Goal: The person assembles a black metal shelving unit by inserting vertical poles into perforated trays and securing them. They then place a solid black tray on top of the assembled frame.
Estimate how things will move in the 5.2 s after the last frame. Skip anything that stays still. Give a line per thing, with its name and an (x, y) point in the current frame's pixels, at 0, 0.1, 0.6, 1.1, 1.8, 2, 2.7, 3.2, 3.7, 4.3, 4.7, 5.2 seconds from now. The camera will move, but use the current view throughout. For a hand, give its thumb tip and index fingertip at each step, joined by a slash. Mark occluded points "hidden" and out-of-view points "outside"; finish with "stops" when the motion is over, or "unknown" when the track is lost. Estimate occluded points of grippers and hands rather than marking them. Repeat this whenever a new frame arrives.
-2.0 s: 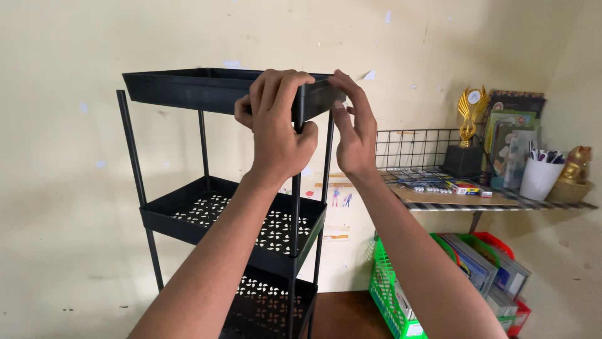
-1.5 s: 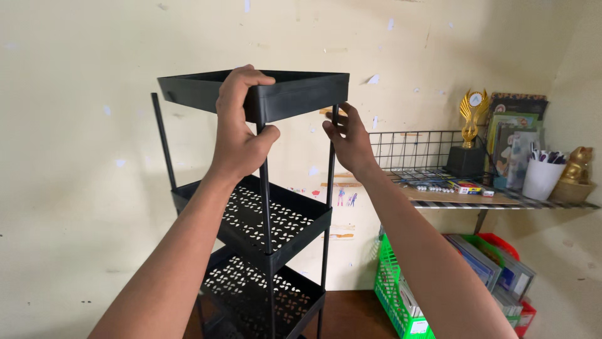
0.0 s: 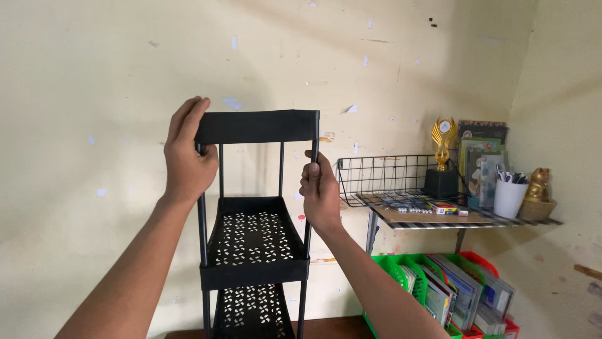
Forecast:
solid-sided black tray: (256, 127) (253, 126) (238, 123) (236, 117) (216, 124) (221, 127) (220, 125) (226, 124) (221, 123) (222, 123) (227, 121) (231, 130)
black shelving frame with perforated trays: (254, 241) (255, 240) (244, 242) (247, 236) (231, 248) (235, 248) (242, 248) (242, 250) (235, 246) (233, 244) (235, 237) (244, 242)
left hand: (206, 138)/(208, 97) (200, 151)/(206, 101) (302, 158)/(290, 142) (233, 136)/(238, 144) (131, 132)/(113, 120) (148, 145)/(114, 123) (313, 145)/(314, 119) (317, 131)/(310, 117) (324, 134)/(317, 118) (325, 134)/(319, 122) (329, 130)/(324, 119) (331, 129)/(326, 123)
right hand: (312, 164)/(303, 157) (312, 164)/(304, 156) (304, 165)/(298, 151) (301, 150)/(302, 134) (323, 146)/(340, 115) (306, 147)/(320, 111) (295, 162)/(317, 121) (315, 164)/(307, 163) (317, 163)/(307, 161) (317, 160)/(308, 165) (324, 159)/(313, 163) (339, 120)/(324, 113)

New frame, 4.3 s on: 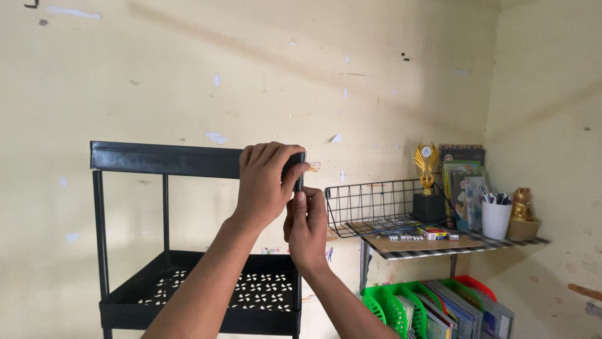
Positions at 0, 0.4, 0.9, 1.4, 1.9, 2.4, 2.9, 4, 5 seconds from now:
solid-sided black tray: (198, 161) (202, 159) (207, 167) (213, 160) (205, 170) (234, 174) (222, 170) (225, 164) (193, 165)
black shelving frame with perforated trays: (212, 292) (214, 283) (223, 290) (224, 281) (218, 308) (231, 300) (229, 295) (228, 292) (208, 290)
left hand: (307, 167)/(300, 154) (311, 162)/(305, 151) (313, 161)/(308, 154) (321, 155)/(313, 154) (279, 160)/(266, 170) (177, 157)/(183, 168) (253, 166)/(249, 160) (122, 139)/(136, 148) (280, 179)/(268, 147)
right hand: (301, 193)/(292, 198) (309, 191)/(297, 196) (320, 151)/(306, 144) (323, 150)/(307, 147) (305, 159)/(297, 151) (279, 162)/(280, 161) (275, 160)/(273, 162) (318, 161)/(316, 148) (325, 176)/(303, 144)

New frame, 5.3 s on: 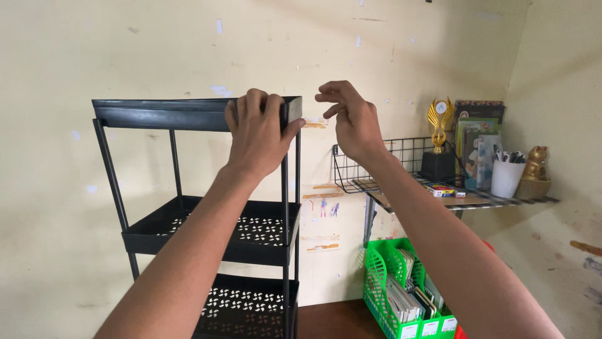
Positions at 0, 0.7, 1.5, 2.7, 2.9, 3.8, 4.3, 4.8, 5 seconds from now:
solid-sided black tray: (198, 113) (225, 110) (237, 111) (232, 114) (233, 113) (245, 116) (241, 121) (232, 121) (233, 112)
black shelving frame with perforated trays: (218, 231) (235, 228) (247, 231) (251, 233) (251, 232) (259, 223) (257, 228) (250, 235) (250, 222)
left hand: (299, 124)/(277, 100) (220, 101)/(206, 111) (180, 93)/(182, 109) (308, 105)/(302, 97) (304, 102)/(301, 94) (309, 109)/(312, 100) (304, 112)/(307, 102) (301, 104)/(297, 111) (307, 99)/(302, 103)
right hand: (348, 112)/(326, 89) (310, 127)/(311, 109) (295, 136)/(300, 97) (301, 138)/(301, 140) (314, 123)/(315, 125) (324, 103)/(305, 94) (316, 104)/(299, 96) (313, 105)/(301, 97) (319, 105)/(303, 95)

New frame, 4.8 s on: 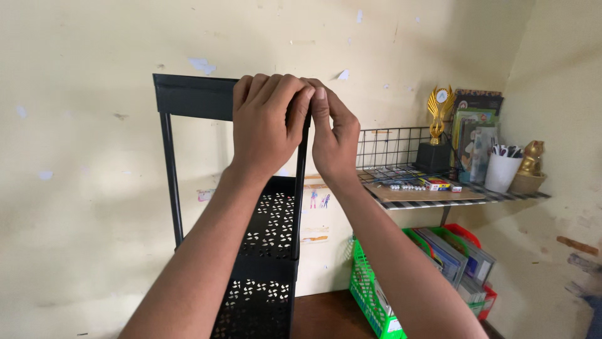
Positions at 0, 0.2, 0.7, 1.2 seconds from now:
solid-sided black tray: (229, 100) (230, 90) (225, 95) (246, 96)
black shelving frame with perforated trays: (249, 228) (249, 213) (246, 219) (241, 221)
left hand: (311, 86)/(305, 93) (317, 81)/(311, 84) (292, 90)/(268, 92) (151, 69)/(161, 80)
right hand: (320, 88)/(304, 77) (327, 88)/(306, 76) (316, 85)/(289, 82) (332, 103)/(343, 82)

